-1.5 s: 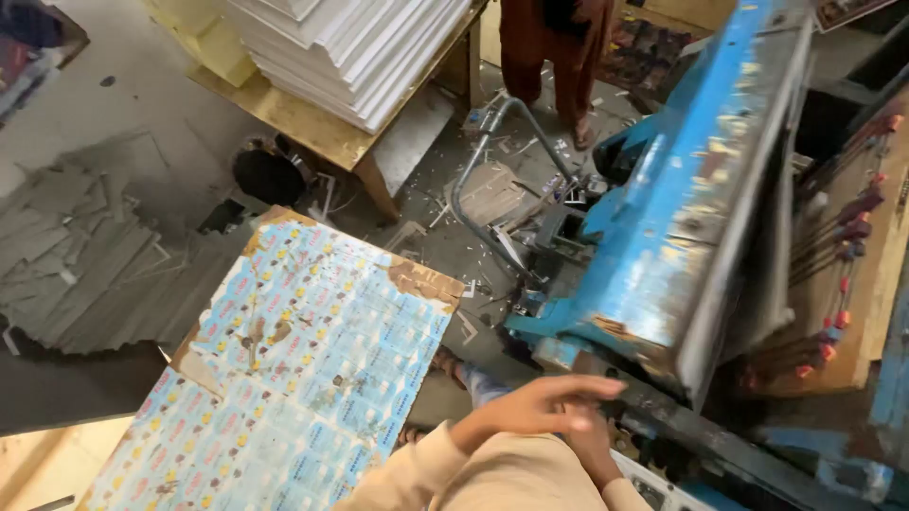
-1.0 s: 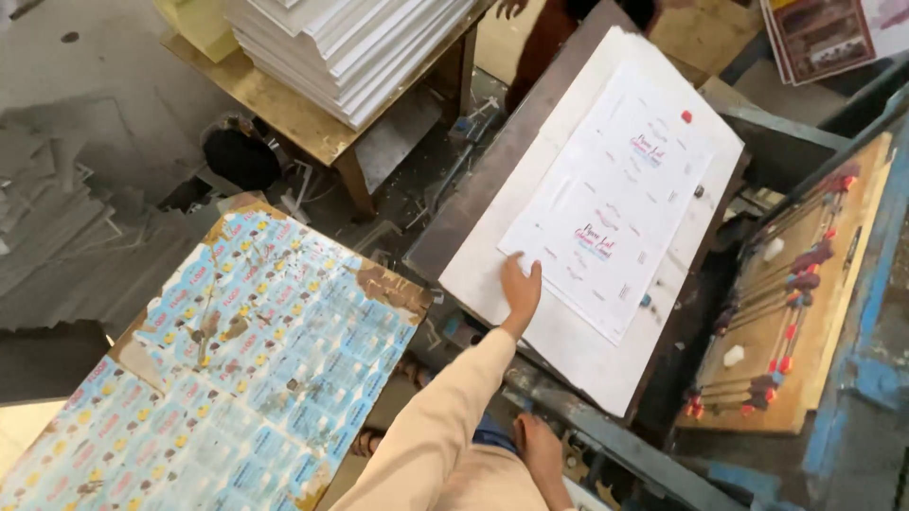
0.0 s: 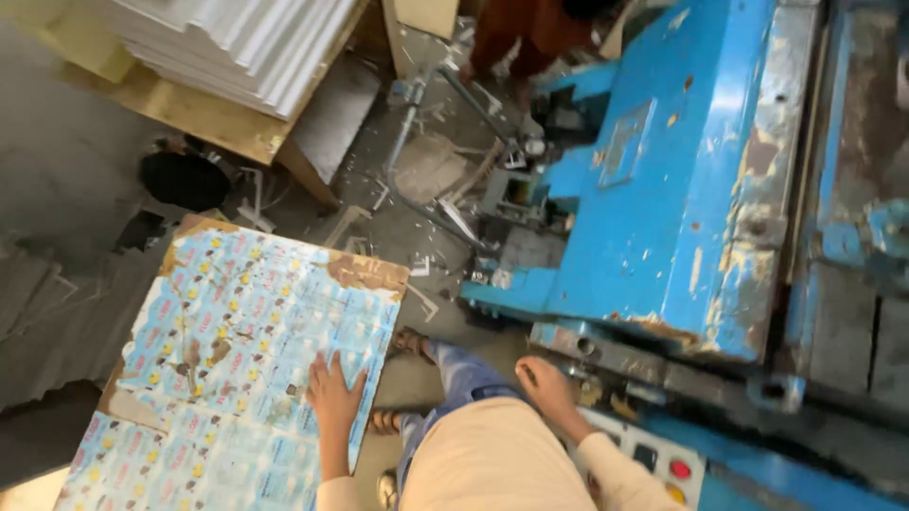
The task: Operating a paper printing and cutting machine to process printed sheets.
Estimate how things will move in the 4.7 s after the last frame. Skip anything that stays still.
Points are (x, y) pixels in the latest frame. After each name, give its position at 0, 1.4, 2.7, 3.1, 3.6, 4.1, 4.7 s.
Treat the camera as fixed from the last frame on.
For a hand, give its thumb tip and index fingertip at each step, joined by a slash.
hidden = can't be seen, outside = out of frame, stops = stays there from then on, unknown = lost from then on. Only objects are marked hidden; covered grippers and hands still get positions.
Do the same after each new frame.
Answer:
white printed sheet: (558, 187) (558, 187) (558, 187) (558, 187) (592, 111) (576, 110) (571, 112)
left hand: (365, 373)/(342, 347) (355, 386)/(325, 368) (355, 398)/(327, 381) (461, 303)/(444, 271) (512, 191)/(502, 193) (518, 217)/(516, 215) (519, 212)/(515, 213)
right hand: (517, 368)/(519, 363) outside outside outside/(567, 509) (546, 468)/(541, 452) unknown

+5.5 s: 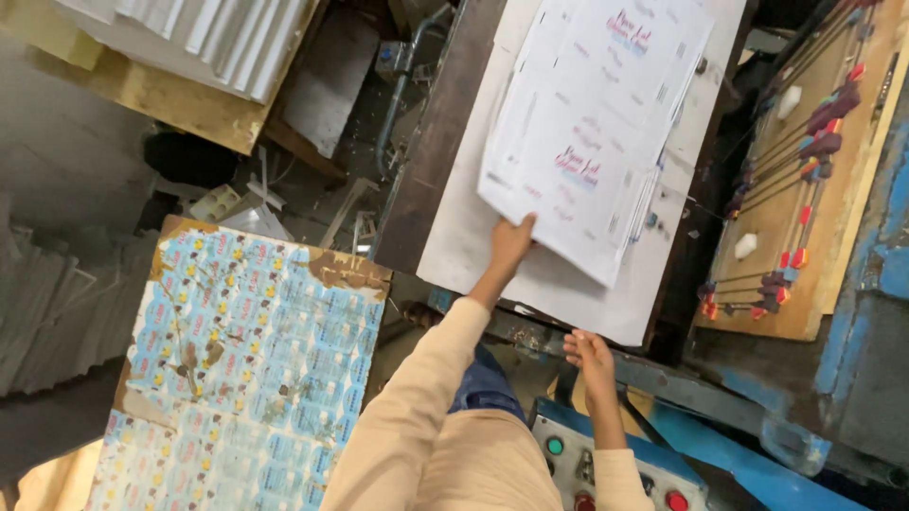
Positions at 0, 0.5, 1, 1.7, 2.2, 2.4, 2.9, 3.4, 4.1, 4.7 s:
white printed sheet: (596, 102) (414, 255) (257, 403) (273, 388) stops
left hand: (532, 212)/(529, 211) (239, 330)/(246, 345) outside outside outside outside outside (333, 449)/(290, 453) (376, 403)/(326, 391) (381, 401)/(331, 389)
right hand: (581, 334)/(573, 329) (528, 304)/(499, 308) (349, 330)/(349, 321) (335, 274)/(335, 249) (358, 294)/(371, 264) (337, 335)/(338, 300) (347, 349)/(338, 316) (421, 393)/(419, 368) (516, 400)/(532, 398) (506, 390)/(522, 393)

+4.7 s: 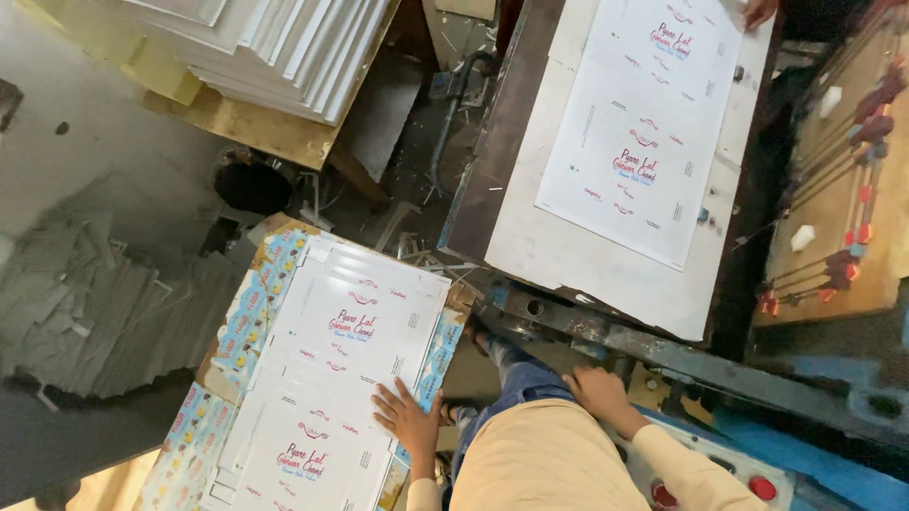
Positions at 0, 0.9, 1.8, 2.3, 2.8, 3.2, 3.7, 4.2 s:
white printed sheet: (650, 106) (650, 106) (650, 106) hidden hidden hidden (635, 112) (352, 354)
left hand: (440, 391)/(393, 378) (440, 390)/(392, 379) (439, 390)/(392, 378) (440, 391)/(393, 378) (446, 379)/(409, 360) (684, 422)/(688, 345) (532, 211)/(518, 224) (178, 468)/(166, 464)
right hand: (564, 379)/(579, 384) (570, 379)/(583, 381) (559, 382)/(570, 385) (561, 382)/(570, 386) (558, 383)/(567, 388) (559, 385)/(564, 385) (592, 379)/(589, 380) (511, 305)/(499, 304)

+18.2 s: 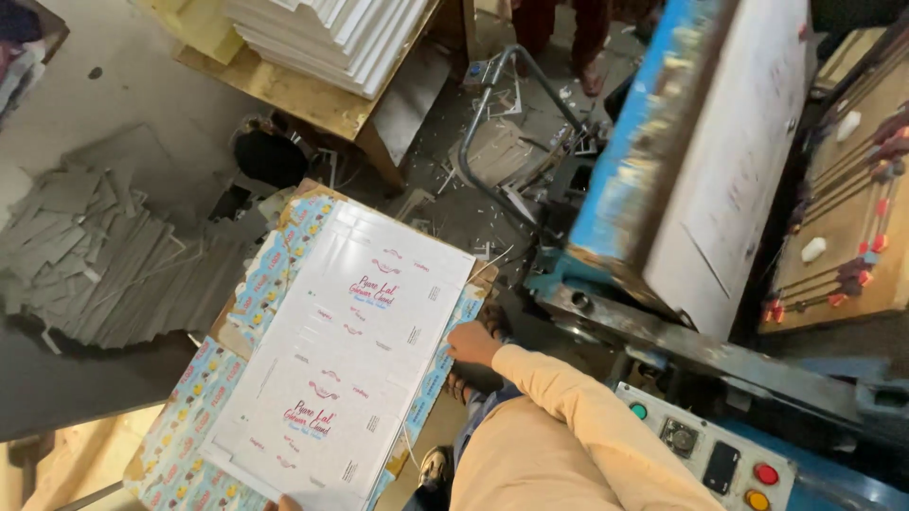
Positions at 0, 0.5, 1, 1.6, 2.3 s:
white printed sheet: (753, 142) hidden hidden (700, 115) (391, 285)
right hand: (448, 351)/(459, 344) (451, 353)/(464, 346) (459, 355)/(468, 348) (524, 358)/(524, 349) (549, 256)/(528, 259)

